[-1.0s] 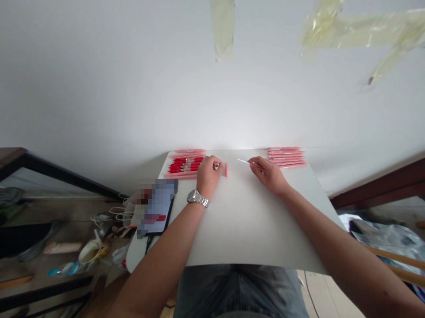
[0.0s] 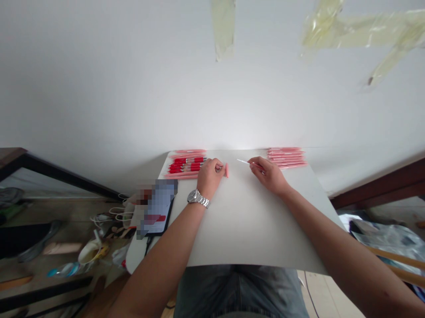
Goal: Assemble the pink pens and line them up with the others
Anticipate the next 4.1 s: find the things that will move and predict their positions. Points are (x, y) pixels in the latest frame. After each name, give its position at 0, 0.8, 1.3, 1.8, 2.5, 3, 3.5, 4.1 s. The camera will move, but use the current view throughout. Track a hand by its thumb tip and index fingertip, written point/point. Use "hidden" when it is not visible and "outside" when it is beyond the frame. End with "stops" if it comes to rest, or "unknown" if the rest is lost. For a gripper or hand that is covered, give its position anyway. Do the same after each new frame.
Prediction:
white pen refill: (244, 161) (243, 161) (243, 161) (240, 164) (240, 167) (240, 167) (235, 162) (223, 159)
left hand: (225, 166)/(222, 170) (219, 162)/(221, 163) (229, 162)/(228, 159) (237, 169)/(236, 164) (238, 169)/(237, 167) (237, 168)/(235, 167) (229, 160)/(226, 161) (214, 154)/(215, 157)

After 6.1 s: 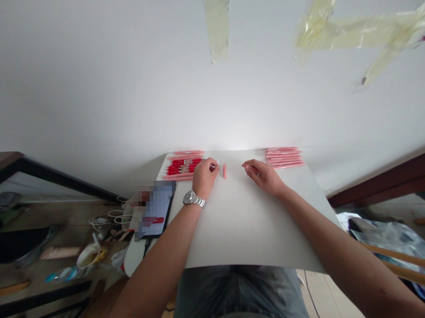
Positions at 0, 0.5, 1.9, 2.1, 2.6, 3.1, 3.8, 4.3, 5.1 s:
pink pen barrel: (248, 167) (248, 167) (248, 170) (247, 171) (245, 172) (241, 167) stops
left hand: (219, 167)/(219, 167) (218, 167)/(219, 168) (234, 171)/(234, 168) (237, 174)/(238, 170) (238, 174)/(239, 172) (232, 169)/(233, 167) (230, 168)/(231, 166) (225, 165)/(226, 164) (224, 164)/(226, 164)

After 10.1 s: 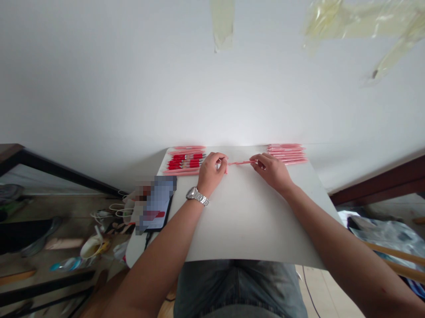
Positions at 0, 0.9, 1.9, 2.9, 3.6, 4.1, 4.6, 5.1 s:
small white pen part: hidden hidden hidden hidden hidden (220, 158) (216, 156) (210, 156)
left hand: (225, 160)/(227, 161) (226, 160)/(228, 162) (233, 164)/(235, 162) (228, 160)/(231, 158) (228, 160)/(229, 154) (223, 159)/(225, 154) (219, 157)/(221, 157) (214, 155)/(216, 158)

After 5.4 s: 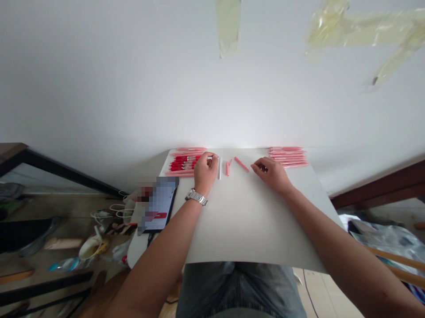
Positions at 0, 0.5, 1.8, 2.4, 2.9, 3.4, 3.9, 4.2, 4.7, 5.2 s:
small white pen part: (211, 158) (211, 157) (212, 157) (211, 158) (212, 158) (212, 158) (212, 159) (213, 158) (219, 159) (229, 160)
left hand: (216, 157)/(217, 160) (216, 157)/(218, 159) (217, 157)/(219, 160) (217, 157)/(219, 161) (217, 158)/(219, 161) (217, 158)/(219, 161) (218, 157)/(219, 161) (217, 157)/(219, 161) (224, 159)/(225, 161) (232, 162)/(232, 162)
right hand: (254, 166)/(256, 170) (252, 167)/(256, 172) (252, 168)/(253, 170) (250, 169)/(246, 161) (248, 170)/(247, 163) (248, 169)/(245, 164) stops

